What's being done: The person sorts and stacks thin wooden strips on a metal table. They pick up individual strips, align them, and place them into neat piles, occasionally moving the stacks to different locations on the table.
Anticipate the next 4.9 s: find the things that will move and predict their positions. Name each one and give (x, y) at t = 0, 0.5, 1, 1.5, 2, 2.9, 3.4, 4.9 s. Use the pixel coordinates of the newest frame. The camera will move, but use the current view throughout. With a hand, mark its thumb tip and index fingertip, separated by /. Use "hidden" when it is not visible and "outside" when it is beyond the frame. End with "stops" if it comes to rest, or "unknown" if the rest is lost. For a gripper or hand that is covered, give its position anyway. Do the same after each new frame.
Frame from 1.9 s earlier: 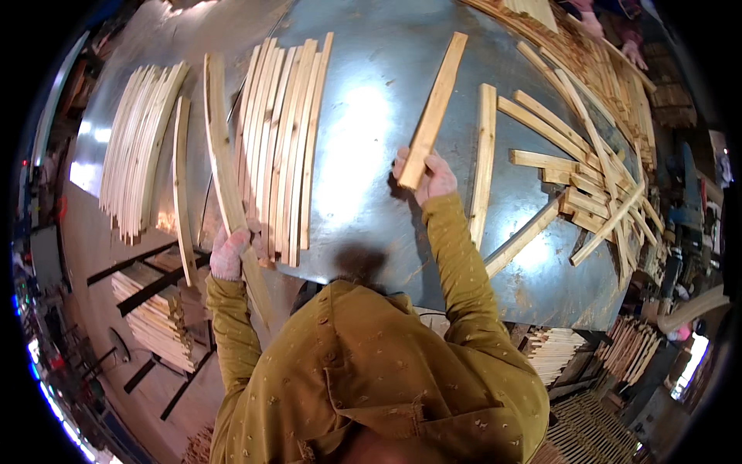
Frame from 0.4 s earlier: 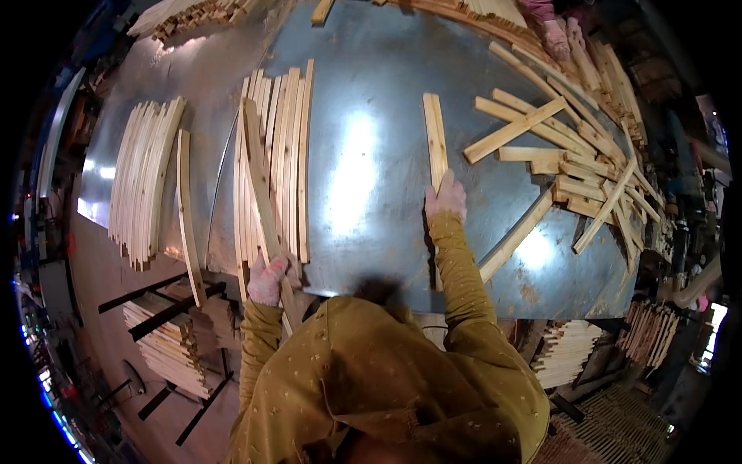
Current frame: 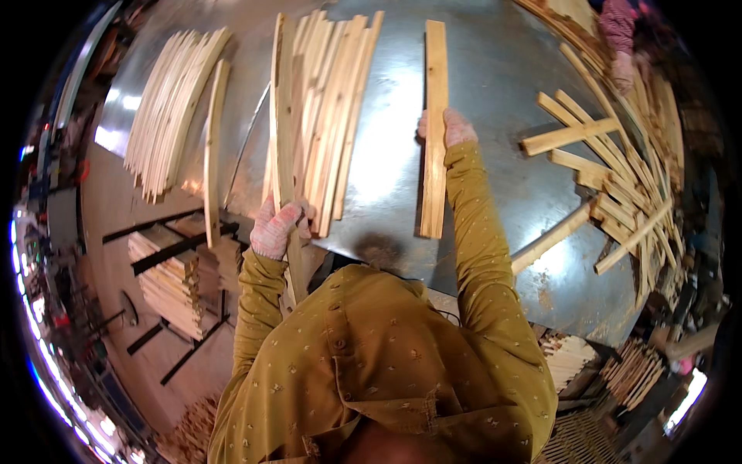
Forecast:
long pale wooden strip: (282, 157) (225, 204) (237, 271) (274, 383) (359, 437) hidden hidden hidden
flat wooden strip: (435, 128) (352, 129) (365, 132) (388, 179) (412, 234) (282, 383) (268, 274) (139, 323)
left hand: (294, 206)/(299, 185) (244, 232)/(245, 221) (262, 288)/(257, 274) (292, 390)/(288, 371) (360, 431)/(361, 427) (306, 409)/(294, 395) (279, 251)/(285, 232) (161, 320)/(165, 326)
right hand: (438, 109)/(424, 112) (352, 127)/(378, 111) (370, 136)/(369, 138) (367, 110)/(363, 103) (336, 210)/(323, 192) (290, 347)/(275, 329) (365, 218)/(362, 191) (346, 110)/(355, 94)

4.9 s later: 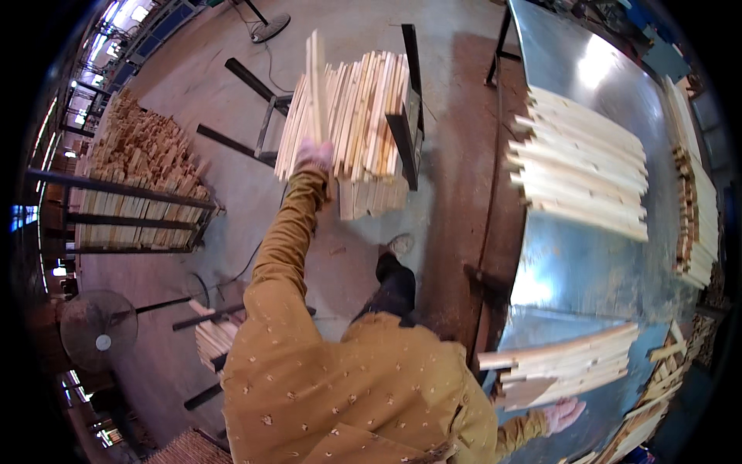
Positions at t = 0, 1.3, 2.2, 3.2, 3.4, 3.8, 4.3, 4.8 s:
bundle of aligned wooden strips: (562, 367) (562, 330) (565, 354) (605, 353) (580, 330) (586, 267) (573, 259) (575, 190)
left hand: (328, 141)/(315, 142) (337, 149)/(335, 146) (603, 324)/(612, 303) (622, 344)/(618, 311) (575, 319)/(580, 289) (560, 241)/(567, 223) (485, 198)/(491, 180) (492, 130)/(490, 139)
right hand: (574, 406)/(581, 404) (519, 351)/(531, 348) (586, 387)/(593, 386) (590, 373)/(600, 374) (559, 348)/(570, 355) (554, 280)/(567, 297) (571, 278)/(582, 296) (577, 210)/(583, 223)

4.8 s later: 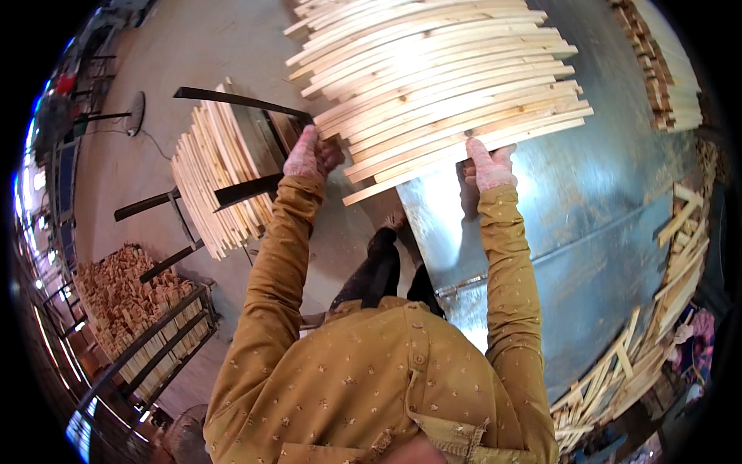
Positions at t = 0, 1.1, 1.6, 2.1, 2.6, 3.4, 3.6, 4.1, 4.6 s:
knotty wooden strip: hidden (587, 394) (587, 394) (587, 394) (587, 394) (596, 354) (604, 341) (578, 362) (551, 319)
bundle of aligned wooden strips: (452, 122) (514, 147) stops
bark-edged wooden strip: hidden (529, 398) (564, 382) (567, 388) stops
pale wooden strip: (556, 433) (556, 433) (556, 433) (556, 433) (556, 433) (556, 433) (549, 395) (533, 343) (483, 276)
pale wooden strip: hidden hidden hidden (580, 403) (566, 419) (575, 406) (567, 385) (585, 350) hidden
slender wooden strip: hidden hidden hidden hidden hidden hidden hidden (634, 328) (637, 262)
left hand: (313, 125)/(319, 134) (516, 390)/(511, 380) (530, 391)/(538, 379) (576, 401)/(585, 393) (543, 421)/(545, 411) (557, 379)/(576, 363) (568, 367)/(577, 349) (533, 399)/(531, 385) (523, 360)/(516, 341)
right hand: (472, 138)/(496, 138) (496, 396)/(505, 392) (522, 425)/(527, 432) (544, 434)/(551, 441) (535, 430)/(547, 433) (547, 419)/(557, 420) (535, 408)/(553, 409) (554, 366)/(564, 355) (634, 293)/(654, 283)

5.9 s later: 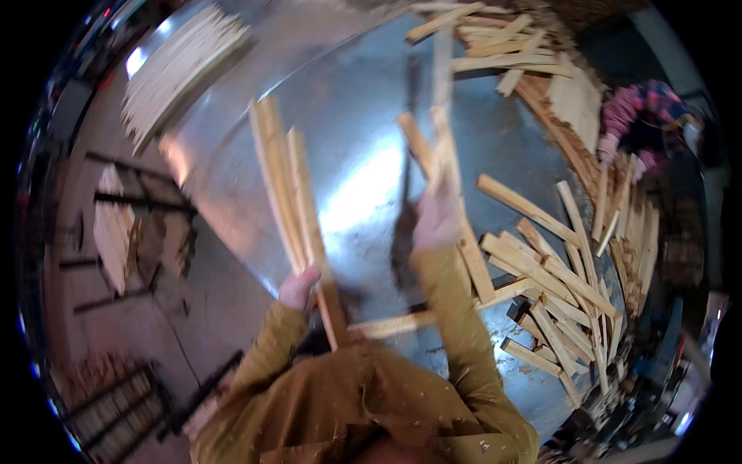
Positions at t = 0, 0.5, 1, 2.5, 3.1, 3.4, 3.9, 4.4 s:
knotty wooden strip: (276, 191) (325, 181) (313, 229) (285, 114) (270, 155) stops
bark-edged wooden strip: (417, 320) (417, 320) (417, 320) (417, 320) (417, 320) (417, 320) (470, 344) (479, 336)
pale wooden strip: (310, 220) (310, 220) (310, 220) (310, 220) (327, 141) (329, 141) (314, 167) (314, 167)
slender wooden strip: (443, 116) (379, 215) (330, 204) (318, 171) (328, 149) (332, 150) (320, 172) (320, 172)
tan wooden strip with dark knot: (450, 209) (450, 209) (450, 209) (450, 209) (412, 200) (420, 226) (501, 452) outside
left hand: (314, 265)/(325, 265) (341, 222)/(356, 226) (328, 282)/(342, 272) (273, 204)/(271, 195) (291, 226)/(279, 192) (292, 224)/(282, 188) (401, 339)/(418, 309) (419, 329)/(416, 298)
right hand: (440, 182)/(452, 165) (372, 283)/(384, 249) (337, 277)/(348, 248) (448, 267)/(480, 254) (396, 275)/(432, 268) (401, 297)/(433, 296) (424, 429)/(428, 429) (437, 454)/(429, 455)

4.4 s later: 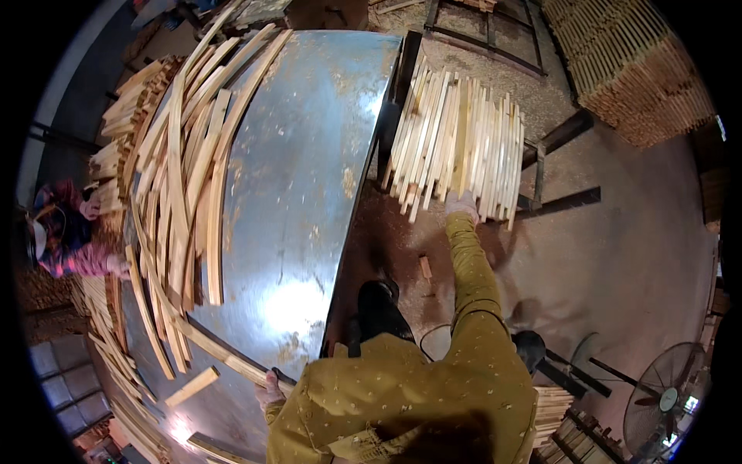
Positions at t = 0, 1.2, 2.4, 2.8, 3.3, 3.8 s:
knotty wooden strip: outside outside outside outside (541, 422) (555, 365)
bark-edged wooden strip: (226, 351) (221, 448) outside outside (534, 433) (546, 373)
curved pale wooden strip: (191, 386) (191, 386) (207, 408) (213, 416) stops
left hand: (269, 373)/(259, 376) (241, 438)/(236, 433) outside outside (523, 420)/(534, 408) (533, 361)/(538, 345)
right hand: (452, 191)/(463, 193) (236, 367)/(215, 353) (252, 394)/(229, 388) (310, 444)/(303, 449) (354, 439)/(354, 444) (390, 444)/(391, 444)

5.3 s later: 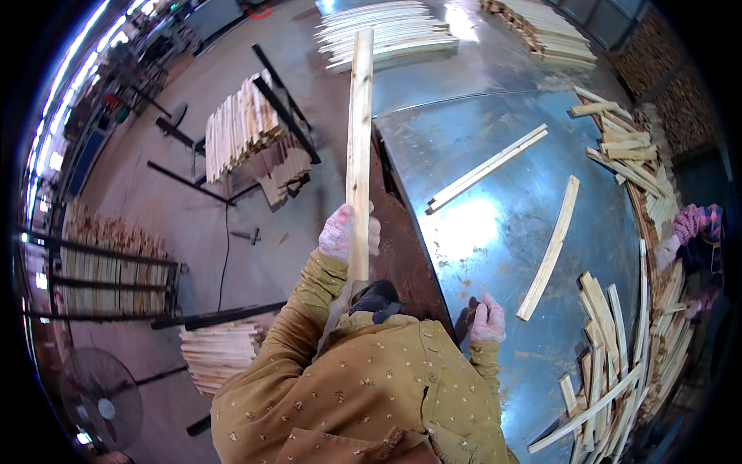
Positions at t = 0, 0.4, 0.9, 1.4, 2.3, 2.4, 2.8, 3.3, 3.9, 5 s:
knotty wooden strip: (361, 151) (400, 118) (456, 129) (456, 135) (485, 161) (487, 164) (471, 132) (462, 127) stops
pale wooden strip: (486, 165) (486, 165) (486, 165) (486, 165) (489, 165) (491, 167) (475, 136) (464, 133) stops
slender wooden strip: (489, 171) (489, 171) (489, 171) (489, 171) (495, 171) (497, 173) (502, 186) (501, 177) (504, 184) (576, 241)
curved pale wooden strip: (552, 247) (552, 247) (552, 247) (561, 238) (501, 174) (503, 176) (506, 189) (510, 184) (508, 191) (575, 247)
small bunch of wide wooden strips: hidden hidden hidden hidden hidden hidden (602, 318) (602, 318) (602, 318) (584, 320)
thin pale wooden strip: (589, 412) (589, 412) (589, 412) (589, 412) (589, 412) (589, 412) (589, 412) (589, 412) (589, 412) (583, 360)
left hand: (344, 206)/(368, 209) (369, 143)/(394, 150) (431, 140)/(443, 150) (426, 154)/(426, 147) (464, 187)/(458, 176) (463, 189)/(459, 175) (432, 159)/(431, 144) (478, 214)/(475, 224) (457, 217)/(458, 194) (553, 316)/(548, 335)
right hand: (482, 306)/(485, 296) (479, 257)/(484, 250) (459, 197)/(486, 204) (516, 286)/(544, 303) (440, 206)/(471, 217) (441, 207)/(472, 220) (460, 220)/(468, 228) (454, 228)/(482, 239) (557, 379)/(577, 389) (560, 353)/(559, 349)

